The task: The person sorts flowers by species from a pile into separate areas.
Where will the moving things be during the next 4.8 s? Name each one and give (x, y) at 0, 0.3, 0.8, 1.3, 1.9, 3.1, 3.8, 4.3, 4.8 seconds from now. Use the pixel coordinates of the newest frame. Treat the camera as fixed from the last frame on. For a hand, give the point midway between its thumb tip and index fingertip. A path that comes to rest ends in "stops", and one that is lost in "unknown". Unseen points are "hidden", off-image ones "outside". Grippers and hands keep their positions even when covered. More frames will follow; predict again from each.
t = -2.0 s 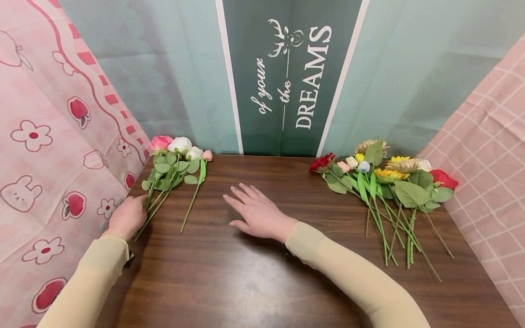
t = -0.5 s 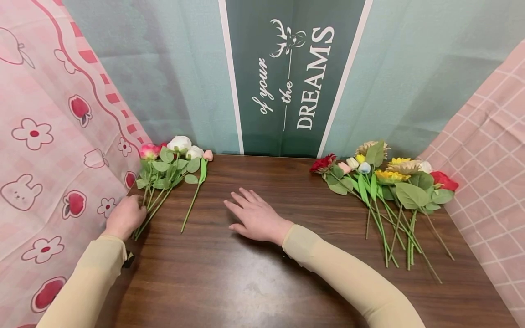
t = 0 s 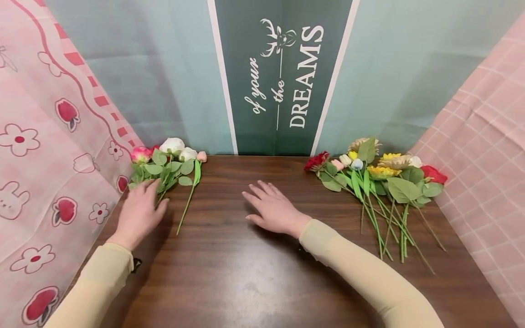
pink tulip: (193, 191) (193, 191) (193, 191) (193, 191) (193, 191) (193, 191) (191, 190) (208, 191) (208, 193)
pale blue tulip: (371, 205) (371, 205) (371, 205) (368, 205) (365, 196) (259, 186) (198, 191) (211, 190) (215, 194)
left hand: (165, 190) (237, 206) (330, 244) (350, 256) (330, 232) (259, 209) (193, 205) (208, 206) (216, 198)
right hand: (250, 206) (303, 192) (380, 201) (377, 204) (370, 193) (269, 190) (236, 208) (241, 210) (273, 202)

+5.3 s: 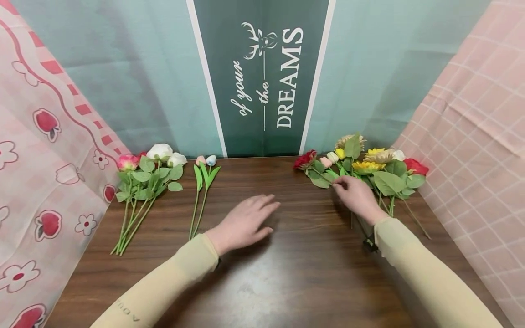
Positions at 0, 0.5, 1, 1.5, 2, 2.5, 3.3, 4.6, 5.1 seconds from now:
beige gerbera daisy: (352, 163) (352, 163) (352, 169) (338, 160) (299, 169) (300, 174) (260, 188) stops
pink tulip: (338, 177) (338, 177) (338, 177) (338, 177) (338, 177) (338, 177) (338, 177) (338, 177) (346, 206)
left hand: (280, 218) (338, 252) (334, 251) (318, 223) (305, 220) (304, 227) (270, 216) (300, 215) (338, 254)
right hand: (340, 184) (364, 188) (359, 184) (341, 171) (304, 181) (307, 180) (282, 186) (350, 192) (350, 204)

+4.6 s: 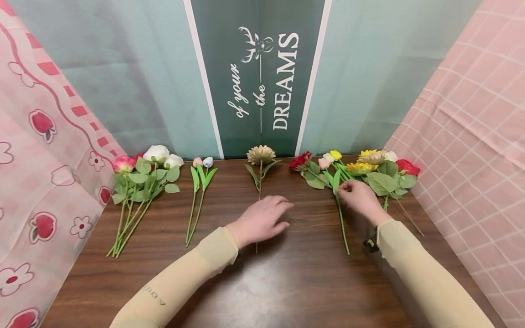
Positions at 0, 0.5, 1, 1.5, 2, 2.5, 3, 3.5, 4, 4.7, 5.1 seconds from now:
pink tulip: (339, 204) (338, 204) (342, 204) (345, 201) (307, 180) (276, 177) (272, 185) (224, 190) (191, 193) (194, 201) (203, 194)
left hand: (296, 216) (333, 253) (332, 253) (325, 244) (302, 218) (283, 222) (276, 229) (232, 215) (190, 211) (196, 210) (226, 204)
right hand: (345, 192) (344, 204) (347, 202) (350, 198) (314, 179) (286, 183) (282, 188) (250, 193) (231, 207) (237, 215) (274, 199)

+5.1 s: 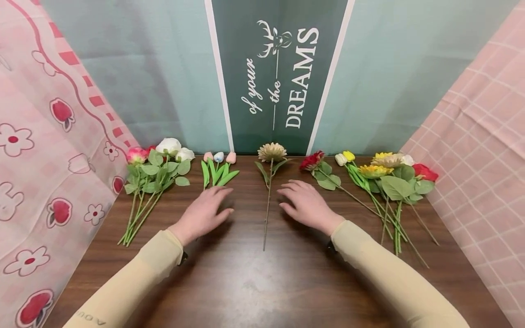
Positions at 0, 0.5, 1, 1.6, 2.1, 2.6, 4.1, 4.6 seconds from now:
beige gerbera with broad leaves: (406, 197) (406, 197) (406, 197) (406, 197) (406, 195) (413, 189) (301, 184) (287, 184)
left hand: (236, 200) (302, 234) unknown
right hand: (284, 198) (360, 194) (383, 203) (403, 210) (422, 211) (423, 197) (302, 189) (299, 190)

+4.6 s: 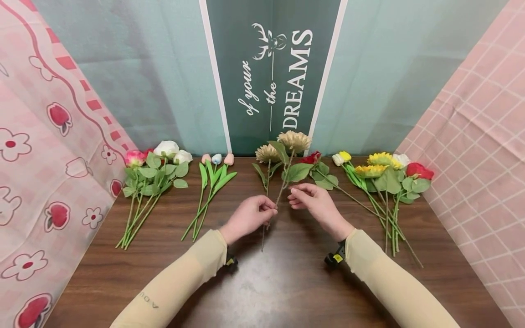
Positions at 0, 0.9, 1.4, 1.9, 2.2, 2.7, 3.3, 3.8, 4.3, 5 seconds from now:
red gerbera daisy: (347, 194) (347, 194) (347, 194) (347, 194) (351, 198) (347, 199) (334, 197) (287, 182) (264, 181) (266, 183)
left hand: (281, 213) (272, 209) (274, 202) (323, 238) (339, 254) (336, 256) (322, 230) (294, 187) (274, 188) (272, 189)
right hand: (296, 190) (311, 196) (355, 195) (382, 214) (383, 219) (365, 219) (344, 221) (295, 222) (270, 223) (282, 217)

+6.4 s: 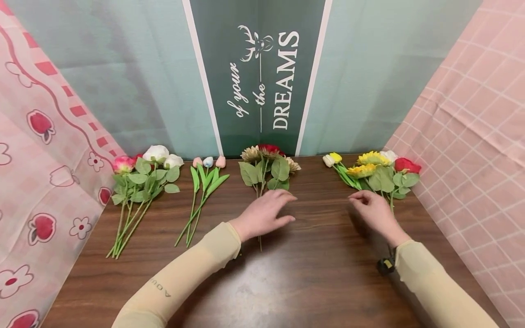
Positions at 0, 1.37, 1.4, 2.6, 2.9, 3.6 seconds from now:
yellow sunflower: (381, 190) (391, 191) (391, 190) (293, 177) stops
left hand: (301, 210) (344, 253) (344, 253) (301, 216) (298, 219) (295, 215)
right hand: (359, 199) (399, 195) (399, 194) (299, 180) (297, 182) (302, 181)

